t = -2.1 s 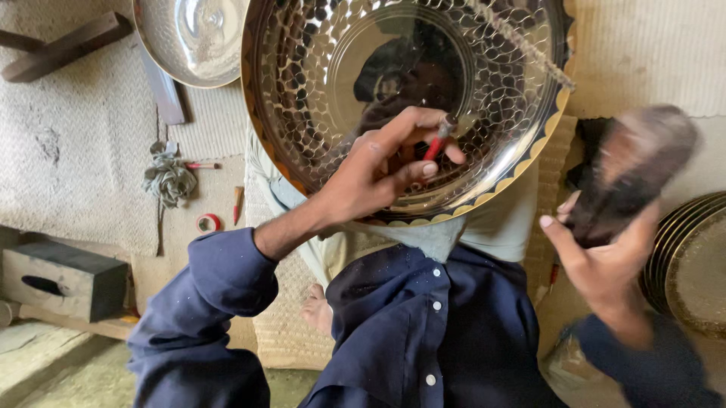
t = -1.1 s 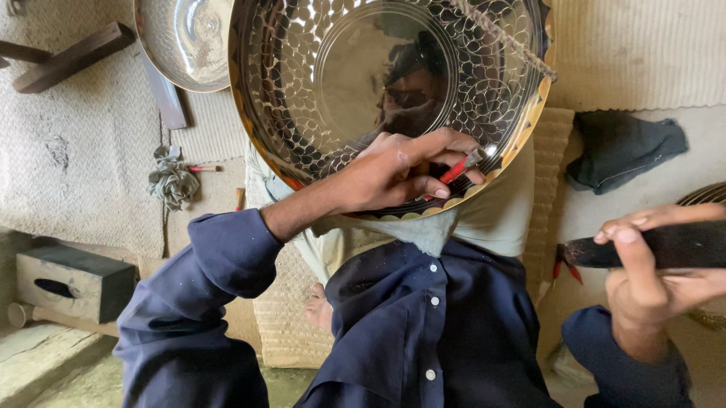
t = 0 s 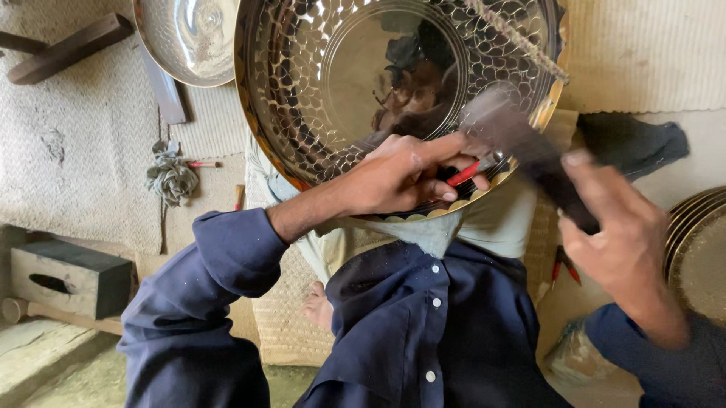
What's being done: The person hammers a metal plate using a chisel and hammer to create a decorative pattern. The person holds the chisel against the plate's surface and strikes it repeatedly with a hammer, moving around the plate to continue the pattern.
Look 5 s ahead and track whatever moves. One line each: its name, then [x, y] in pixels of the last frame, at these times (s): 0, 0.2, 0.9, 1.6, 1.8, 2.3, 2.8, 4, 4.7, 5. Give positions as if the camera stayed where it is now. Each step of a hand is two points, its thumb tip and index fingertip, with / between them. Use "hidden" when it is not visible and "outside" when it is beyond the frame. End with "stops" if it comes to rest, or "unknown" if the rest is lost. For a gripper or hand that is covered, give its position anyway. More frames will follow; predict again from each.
dark wooden mallet: [531, 153] [533, 164] [629, 126] [543, 163] [533, 166] [655, 126] [667, 154] [536, 159] [595, 169] [648, 148]
small red-handled chisel: [467, 172] [467, 172] [467, 173] [466, 174] [464, 175] [463, 170] [463, 170] [458, 168] [460, 155] [464, 164]
left hand: [452, 194]/[486, 151] [458, 194]/[487, 155] [454, 198]/[488, 150] [453, 198]/[486, 150] [450, 196]/[486, 150] [454, 193]/[480, 147] [452, 194]/[480, 149] [457, 189]/[481, 146] [450, 185]/[469, 132] [453, 191]/[479, 137]
right hand: [564, 212]/[588, 145] [569, 214]/[573, 158] [567, 212]/[638, 131] [579, 211]/[590, 147] [589, 216]/[577, 157] [590, 192]/[686, 121] [587, 198]/[669, 142] [562, 211]/[582, 150] [523, 215]/[562, 200] [569, 214]/[634, 177]

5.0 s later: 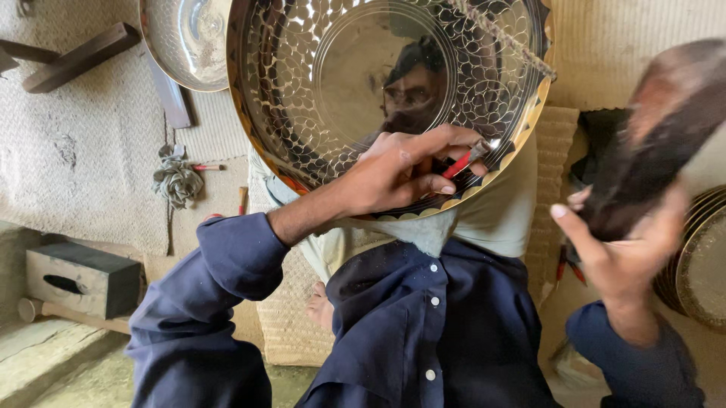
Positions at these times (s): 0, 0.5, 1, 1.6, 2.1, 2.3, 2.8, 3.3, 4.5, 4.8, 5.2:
dark wooden mallet: [651, 145] [637, 113] [637, 107] [539, 146] [560, 142] [534, 154] [644, 116] [523, 141] [527, 135] [539, 127] [529, 137]
small red-handled chisel: [463, 162] [464, 159] [464, 162] [462, 166] [461, 169] [454, 165] [454, 154] [451, 155] [456, 159] [450, 156] [445, 151]
left hand: [453, 189]/[478, 136] [451, 186]/[472, 136] [458, 185]/[481, 135] [456, 188]/[484, 138] [452, 191]/[475, 145] [451, 183]/[472, 138] [448, 179]/[458, 130] [454, 177]/[459, 129] [454, 181]/[467, 132] [453, 175]/[460, 122] [452, 168]/[457, 121]
right hand: [572, 212]/[637, 174] [572, 189]/[665, 107] [568, 189]/[655, 100] [580, 198]/[589, 137] [572, 200]/[607, 130] [558, 208]/[575, 139] [592, 184]/[654, 133] [580, 184]/[553, 114] [572, 181]/[558, 119] [563, 177]/[577, 120] [558, 188]/[575, 120]

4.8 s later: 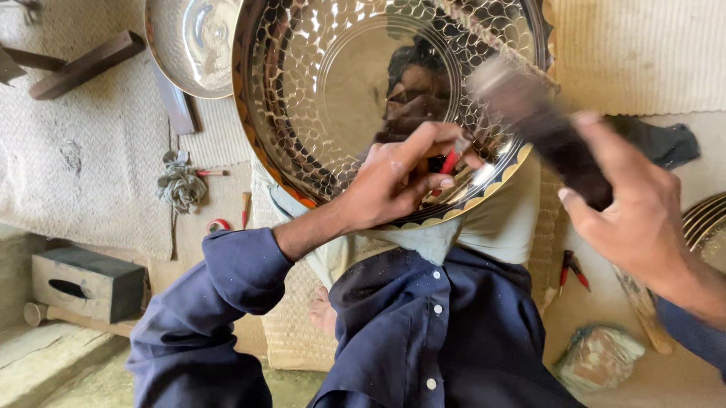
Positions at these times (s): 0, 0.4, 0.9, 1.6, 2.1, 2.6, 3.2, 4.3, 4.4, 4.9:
dark wooden mallet: [541, 130] [531, 141] [619, 151] [623, 112] [635, 108] [609, 104] [556, 127] [597, 100] [545, 130] [595, 116]
small red-handled chisel: [451, 160] [447, 155] [461, 156] [464, 152] [465, 154] [463, 158] [454, 147] [459, 151] stops
left hand: [455, 179]/[461, 126] [453, 172]/[458, 126] [458, 183]/[471, 128] [458, 178]/[476, 124] [461, 179]/[479, 124] [457, 183]/[477, 132] [456, 172]/[460, 120] [454, 177]/[469, 127] stops
right hand: [565, 181]/[579, 124] [560, 191]/[577, 124] [536, 203]/[606, 166] [556, 184]/[612, 118] [568, 180]/[637, 102] [564, 183]/[605, 122] [567, 192]/[598, 124] [578, 177]/[606, 113] [597, 184]/[602, 115] [598, 186]/[645, 114]

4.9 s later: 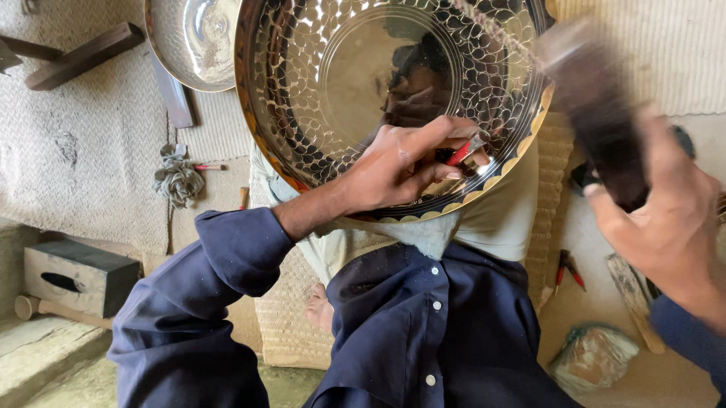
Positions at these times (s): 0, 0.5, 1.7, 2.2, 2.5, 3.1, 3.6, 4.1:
dark wooden mallet: [599, 116] [572, 120] [542, 108] [604, 88] [537, 112] [643, 95] [589, 125] [641, 142]
small red-handled chisel: [464, 151] [463, 144] [457, 147] [458, 147] [459, 145] [457, 147] [451, 131] [455, 142]
left hand: [458, 173]/[474, 122] [459, 172]/[469, 123] [453, 169]/[464, 119] [459, 167]/[473, 115] [454, 168]/[468, 121] [455, 168]/[468, 118] [451, 154]/[461, 109] [451, 168]/[460, 113]
right hand: [600, 185]/[650, 114] [603, 167]/[637, 114] [570, 173]/[598, 99] [569, 172]/[615, 79] [584, 172]/[579, 119] [579, 171]/[611, 106] [562, 177]/[631, 112] [562, 186]/[652, 153]

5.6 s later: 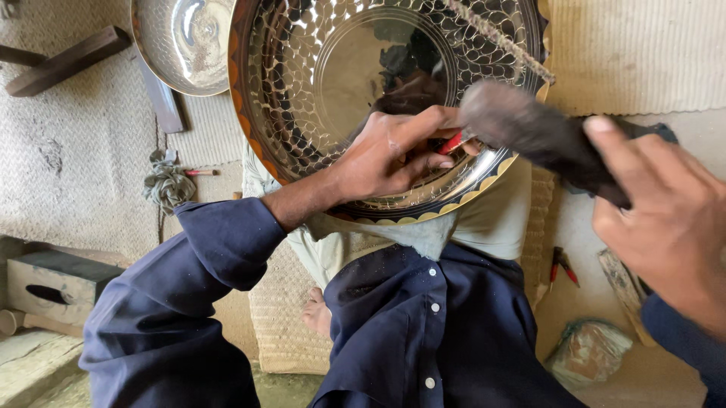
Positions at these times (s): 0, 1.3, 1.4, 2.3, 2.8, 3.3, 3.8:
dark wooden mallet: [544, 139] [578, 136] [561, 129] [642, 93] [618, 104] [534, 130] [554, 132]
small red-handled chisel: [454, 142] [466, 146] stops
left hand: [448, 162]/[468, 116] [457, 170]/[482, 123] [456, 170]/[482, 123] [456, 168]/[479, 123] [457, 165]/[486, 119] [456, 164]/[487, 128] [456, 166]/[487, 121]
right hand: [597, 191]/[597, 120] [562, 190]/[621, 130] [558, 183]/[619, 114] [557, 175]/[615, 107] [568, 172]/[649, 93] [575, 181]/[615, 127] [598, 175]/[608, 108]

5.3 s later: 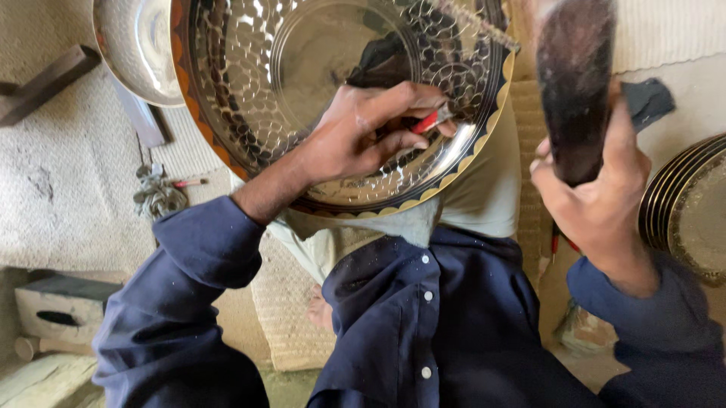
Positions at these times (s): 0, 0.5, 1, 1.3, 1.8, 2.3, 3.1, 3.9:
dark wooden mallet: [575, 91] [557, 78] [500, 99] [527, 89] [655, 99] [508, 93] [585, 61] [477, 44]
small red-handled chisel: [430, 120] [430, 117] [430, 122] [434, 121] [425, 116] [420, 114] [388, 89] [390, 99]
left hand: [423, 140]/[440, 98] [425, 142]/[440, 93] [427, 145]/[445, 99] [429, 146]/[447, 94] [426, 140]/[432, 92] [423, 131]/[435, 93] [409, 112]/[384, 54] [399, 109]/[388, 77]
right hand: [534, 140]/[582, 62] [522, 114]/[560, 41] [571, 140]/[554, 90] [555, 151]/[581, 90] [586, 128]/[612, 109] [567, 139]/[565, 80] [534, 143]/[584, 94] [582, 69]/outside

